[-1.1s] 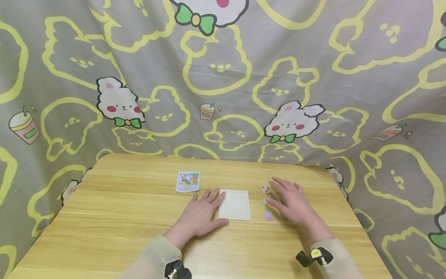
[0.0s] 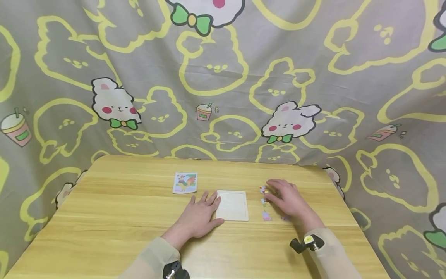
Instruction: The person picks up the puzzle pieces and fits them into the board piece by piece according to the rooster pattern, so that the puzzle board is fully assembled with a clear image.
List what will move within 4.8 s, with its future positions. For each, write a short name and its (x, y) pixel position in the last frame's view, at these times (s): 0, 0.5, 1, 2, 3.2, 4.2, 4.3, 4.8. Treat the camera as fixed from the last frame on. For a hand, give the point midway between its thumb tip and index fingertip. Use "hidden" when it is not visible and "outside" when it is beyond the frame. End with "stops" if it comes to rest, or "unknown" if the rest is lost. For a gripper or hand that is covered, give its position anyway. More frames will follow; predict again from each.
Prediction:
jigsaw piece with rooster head: (263, 189) (263, 189) (263, 189) (263, 190) (248, 189) (233, 193) (232, 193) (227, 196)
right hand: (267, 189) (265, 191) (264, 192) (264, 192) (249, 191) (234, 194) (233, 195) (227, 197)

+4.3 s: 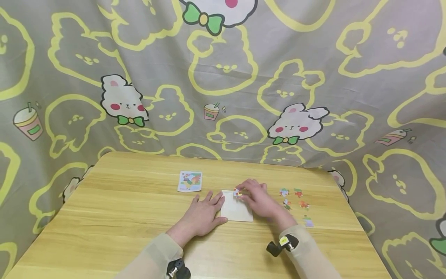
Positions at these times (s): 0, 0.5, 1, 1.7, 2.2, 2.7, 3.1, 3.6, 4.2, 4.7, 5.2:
jigsaw piece with rooster head: (238, 193) (232, 196) stops
right hand: (238, 195) (232, 197) (228, 197) (227, 196) (239, 195) (257, 190) (267, 189) (277, 190) (286, 192) stops

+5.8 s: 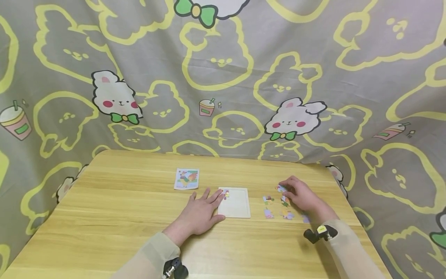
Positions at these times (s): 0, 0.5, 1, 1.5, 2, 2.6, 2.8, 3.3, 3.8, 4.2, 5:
blue and green jigsaw piece: (282, 189) (282, 189) (282, 189) (281, 189) (277, 186) (263, 187) (259, 188) (248, 190) (240, 192) (235, 193) (233, 193)
right hand: (283, 190) (283, 190) (282, 191) (281, 191) (277, 188) (263, 189) (258, 190) (248, 192) (239, 194) (234, 195) (232, 195)

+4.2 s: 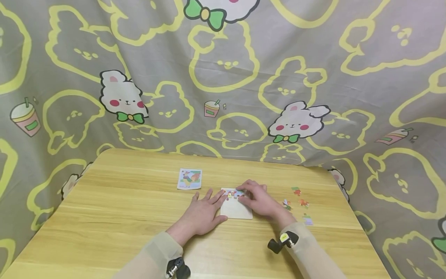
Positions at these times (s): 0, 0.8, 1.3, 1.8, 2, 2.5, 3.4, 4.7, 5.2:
right hand: (237, 196) (235, 196) (235, 196) (235, 195) (235, 195) (235, 195) (247, 193) (287, 193) (294, 193)

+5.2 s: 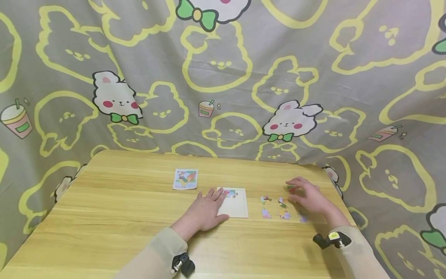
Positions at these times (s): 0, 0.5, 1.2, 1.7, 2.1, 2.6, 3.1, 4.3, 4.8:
green and orange jigsaw piece: (291, 190) (292, 189) (292, 189) (291, 189) (289, 191) (286, 192) (277, 194) (252, 195) (245, 194)
right hand: (289, 191) (291, 189) (290, 191) (290, 190) (290, 191) (287, 191) (279, 194) (251, 193) (244, 194)

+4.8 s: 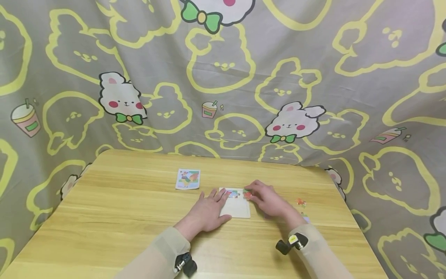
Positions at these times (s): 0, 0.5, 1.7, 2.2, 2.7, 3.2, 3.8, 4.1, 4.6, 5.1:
right hand: (246, 194) (242, 195) (241, 195) (241, 196) (241, 196) (240, 196) (241, 195) (240, 195) (249, 190) (265, 196)

